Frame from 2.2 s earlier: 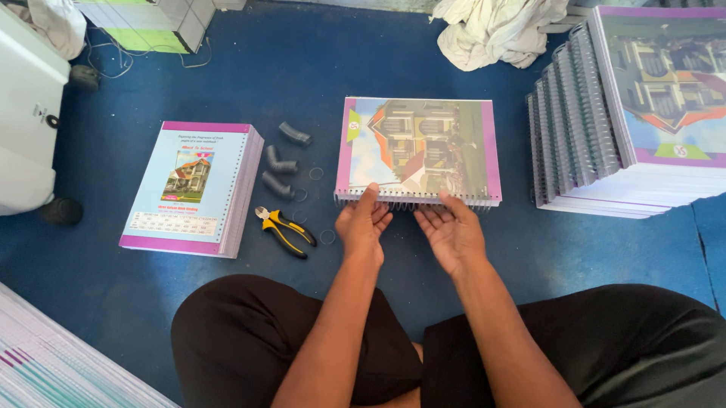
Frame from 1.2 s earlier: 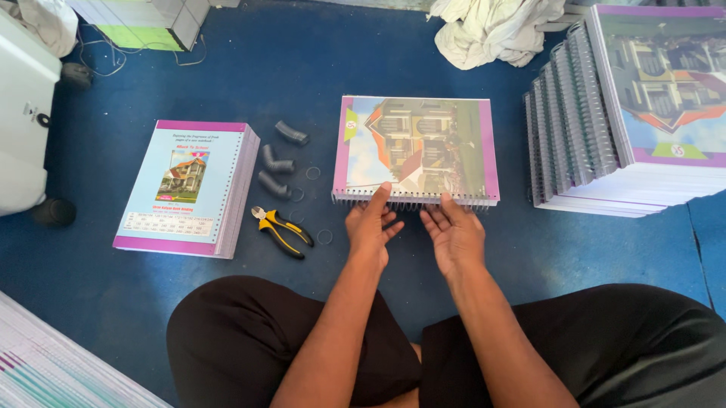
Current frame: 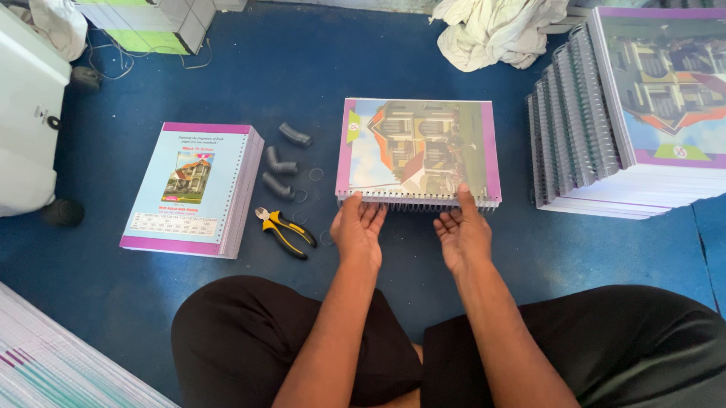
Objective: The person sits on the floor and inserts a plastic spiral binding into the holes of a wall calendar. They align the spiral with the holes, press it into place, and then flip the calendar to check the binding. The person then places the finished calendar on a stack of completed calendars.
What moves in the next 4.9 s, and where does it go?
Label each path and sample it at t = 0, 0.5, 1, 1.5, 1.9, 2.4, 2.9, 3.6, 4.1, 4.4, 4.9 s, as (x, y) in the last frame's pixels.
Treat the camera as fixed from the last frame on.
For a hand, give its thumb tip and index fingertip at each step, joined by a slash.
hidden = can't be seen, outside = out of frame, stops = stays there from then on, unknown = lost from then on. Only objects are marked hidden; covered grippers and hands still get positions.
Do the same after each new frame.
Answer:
right hand: (462, 186)/(456, 200) (501, 198)/(476, 200) (498, 199)/(474, 199) (501, 195)/(471, 202) (499, 190)/(472, 204) (495, 191)/(475, 199) (468, 196)/(461, 192) (490, 198)/(477, 195) (492, 192)/(471, 195) (477, 190)/(466, 197) (474, 186)/(464, 193)

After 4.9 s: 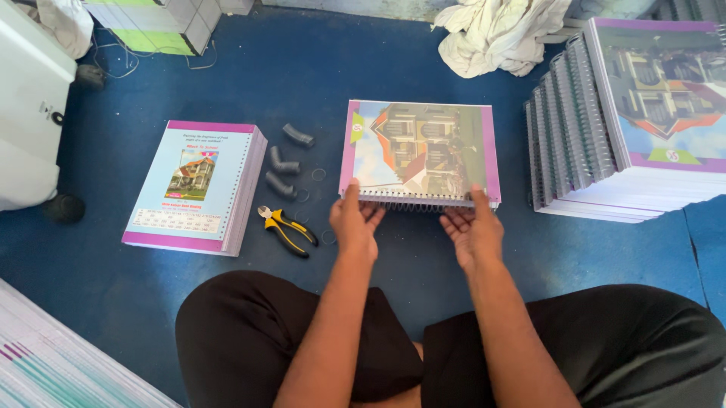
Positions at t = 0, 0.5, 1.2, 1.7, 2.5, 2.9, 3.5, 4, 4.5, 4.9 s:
purple spiral-bound book with house cover: (420, 152) (422, 150) (439, 192) (426, 196) (423, 193) (419, 194) (423, 194) stops
left hand: (354, 185)/(356, 190) (345, 165)/(349, 162) (350, 173)/(335, 147) (359, 187)/(349, 166) (369, 190)/(354, 175) (371, 194)/(349, 167) (373, 195)/(348, 169) (369, 196)/(345, 162) (504, 196)/(522, 152) (517, 190)/(531, 153)
right hand: (476, 188)/(465, 195) (510, 179)/(504, 166) (536, 184)/(540, 157) (499, 196)/(509, 170) (473, 190)/(486, 178) (470, 193)/(488, 165) (475, 194)/(494, 168) (475, 196)/(483, 181) (484, 198)/(488, 180) (488, 197)/(489, 177)

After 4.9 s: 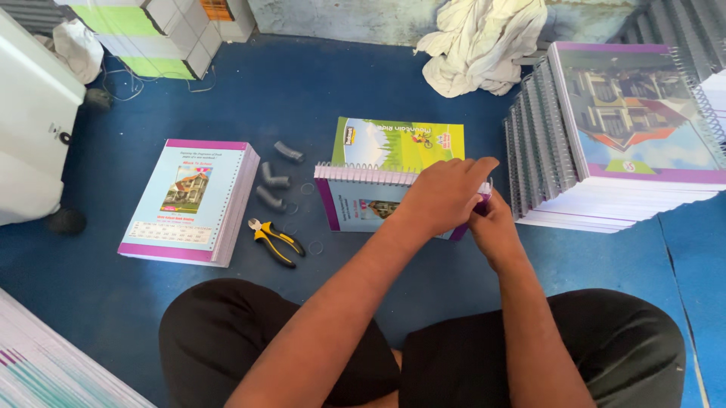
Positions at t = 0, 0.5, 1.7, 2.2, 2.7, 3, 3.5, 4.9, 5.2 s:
left hand: (480, 195)/(490, 161) (486, 192)/(486, 176) (483, 192)/(490, 179) (481, 185)/(490, 169) (483, 183)/(488, 176) (481, 189)/(489, 182) (479, 184)/(489, 171) (479, 189)/(475, 170) (452, 199)/(454, 164)
right hand: (459, 203)/(460, 185) (494, 189)/(486, 182) (495, 190)/(486, 193) (498, 182)/(487, 179) (496, 180)/(487, 179) (496, 180)/(489, 177) (501, 173)/(491, 176) (492, 170)/(488, 171) (470, 195)/(470, 165)

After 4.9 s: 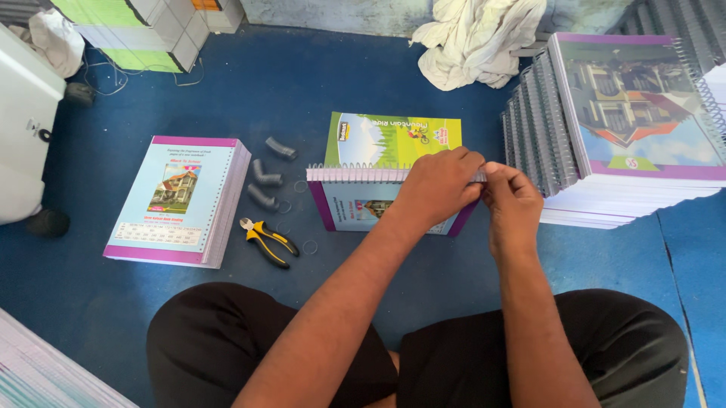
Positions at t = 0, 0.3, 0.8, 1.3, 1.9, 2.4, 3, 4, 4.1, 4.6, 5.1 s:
purple spiral-bound book with house cover: (394, 198) (394, 197) (397, 199) (398, 201) (401, 202) (400, 199) (405, 201) (425, 178) (423, 181) (431, 189) (418, 205)
left hand: (479, 187)/(475, 168) (452, 198)/(454, 161) (326, 195)/(289, 145) (347, 195)/(333, 180) (347, 205)/(336, 181) (334, 190)/(318, 162) (408, 190)/(411, 174) (430, 154)/(414, 130) (428, 150)/(408, 131) (434, 129)/(410, 152) (391, 162)/(433, 136)
right hand: (493, 167)/(488, 168) (470, 193)/(470, 161) (449, 200)/(460, 181) (440, 200)/(452, 186) (443, 210)/(452, 191) (443, 210)/(451, 190) (447, 208)/(455, 192) (463, 183)/(410, 191) (455, 184)/(407, 187) (450, 191)/(422, 191) (431, 199)/(405, 211)

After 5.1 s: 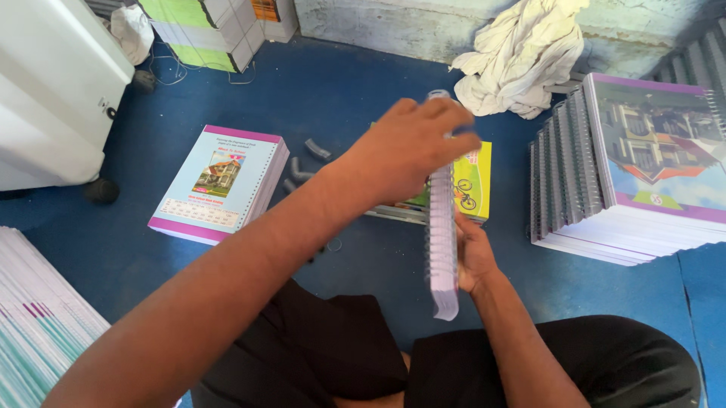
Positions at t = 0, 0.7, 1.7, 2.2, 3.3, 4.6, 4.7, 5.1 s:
purple spiral-bound book with house cover: (444, 210) (431, 226) (408, 207) (403, 204) (419, 209) stops
left hand: (426, 165)/(468, 144) (397, 206)/(406, 194) (396, 200)/(396, 178) (345, 199)/(336, 164) (364, 202)/(355, 182) (498, 210)/(502, 180) (498, 208)/(499, 181) (496, 199)/(499, 187)
right hand: (454, 208)/(428, 218) (449, 211)/(448, 204) (485, 214)/(477, 182) (449, 211)/(463, 195) (464, 210)/(475, 197) (503, 216)/(513, 186) (511, 212)/(520, 187) (512, 200)/(505, 198)

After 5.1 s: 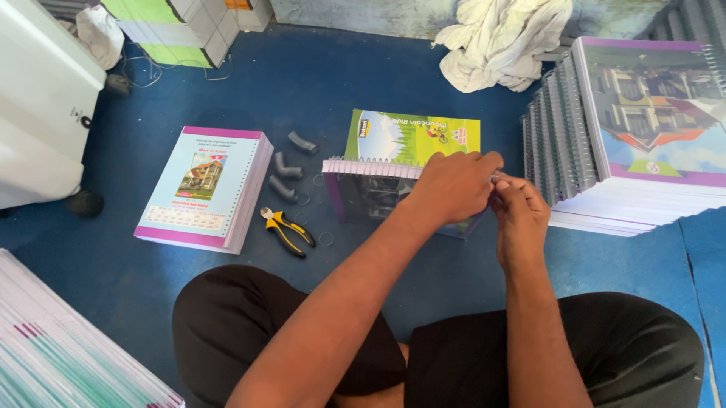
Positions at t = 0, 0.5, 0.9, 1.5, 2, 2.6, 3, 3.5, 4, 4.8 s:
left hand: (487, 182)/(490, 169) (496, 182)/(492, 174) (498, 179)/(493, 165) (492, 176)/(505, 155) (493, 171)/(504, 158) (491, 180)/(494, 177) (493, 177)/(497, 159) (489, 178)/(485, 168) (467, 191)/(471, 157) (354, 184)/(343, 164)
right hand: (504, 182)/(496, 181) (504, 183)/(499, 181) (502, 180)/(497, 190) (505, 173)/(499, 176) (505, 175)/(498, 177) (510, 172)/(507, 175) (508, 166)/(504, 174) (506, 170)/(502, 175) (495, 188)/(496, 157) (456, 195)/(467, 178)

